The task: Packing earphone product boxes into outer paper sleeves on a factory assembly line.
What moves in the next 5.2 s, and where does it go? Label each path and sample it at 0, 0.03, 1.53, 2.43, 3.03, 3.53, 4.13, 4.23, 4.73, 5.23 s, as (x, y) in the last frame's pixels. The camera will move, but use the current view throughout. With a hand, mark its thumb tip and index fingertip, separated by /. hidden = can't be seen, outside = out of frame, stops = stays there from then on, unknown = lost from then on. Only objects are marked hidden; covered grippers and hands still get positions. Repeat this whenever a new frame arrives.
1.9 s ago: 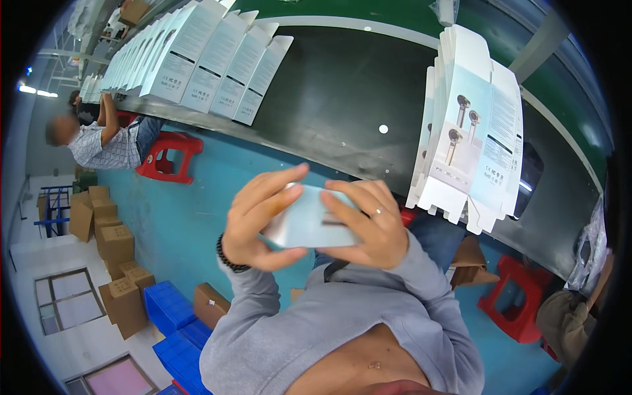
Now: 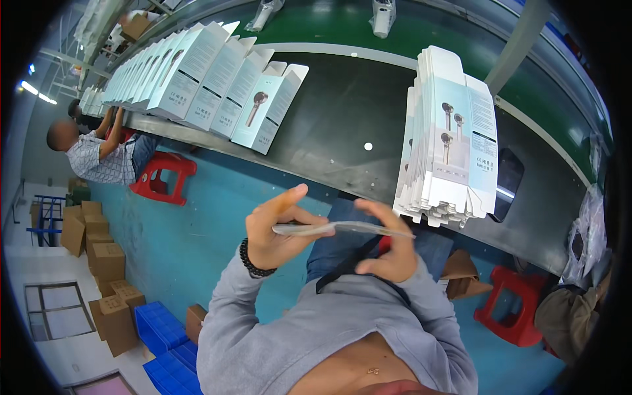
light blue earphone box: (341, 229) (344, 225) (356, 210) (311, 223) (237, 111) (246, 98) stops
light blue earphone box: (460, 136) (460, 136) (460, 136) (460, 136) (460, 136) (467, 138) (326, 210) (318, 215) (351, 218) (362, 205)
left hand: (329, 240)/(310, 190) (333, 238)/(312, 186) (365, 227)/(353, 194) (295, 250)/(285, 169) (221, 154)/(186, 149) (252, 136)/(204, 139) (339, 250)/(368, 238) (339, 243)/(358, 226) (331, 260)/(351, 194) (367, 249)/(337, 181)
right hand: (352, 260)/(367, 204) (347, 259)/(362, 208) (377, 216)/(365, 193) (319, 252)/(322, 195) (415, 269)/(449, 221) (449, 220)/(456, 193) (400, 237)/(396, 229) (396, 231)/(397, 218) (360, 227)/(362, 204) (352, 240)/(388, 173)

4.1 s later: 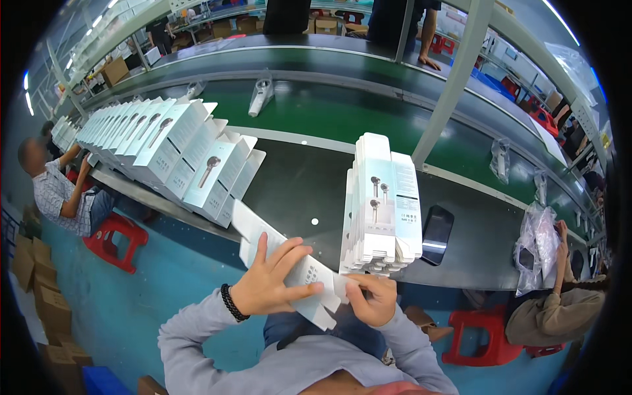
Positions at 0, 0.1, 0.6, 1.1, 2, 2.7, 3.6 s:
light blue earphone box: (288, 267) (282, 271) (308, 273) (316, 262) (304, 273) (292, 276) (294, 275)
left hand: (299, 305)/(323, 287) (299, 298)/(315, 277) (295, 306)/(306, 255) (323, 302)/(294, 246) (315, 285)/(307, 261) (332, 312)/(323, 266) (283, 308)/(286, 251)
right hand: (350, 284)/(345, 279) (346, 281)/(345, 270) (315, 283)/(314, 266) (310, 291)/(335, 239) (316, 276)/(307, 264) (311, 275)/(313, 247) (303, 309)/(317, 250)

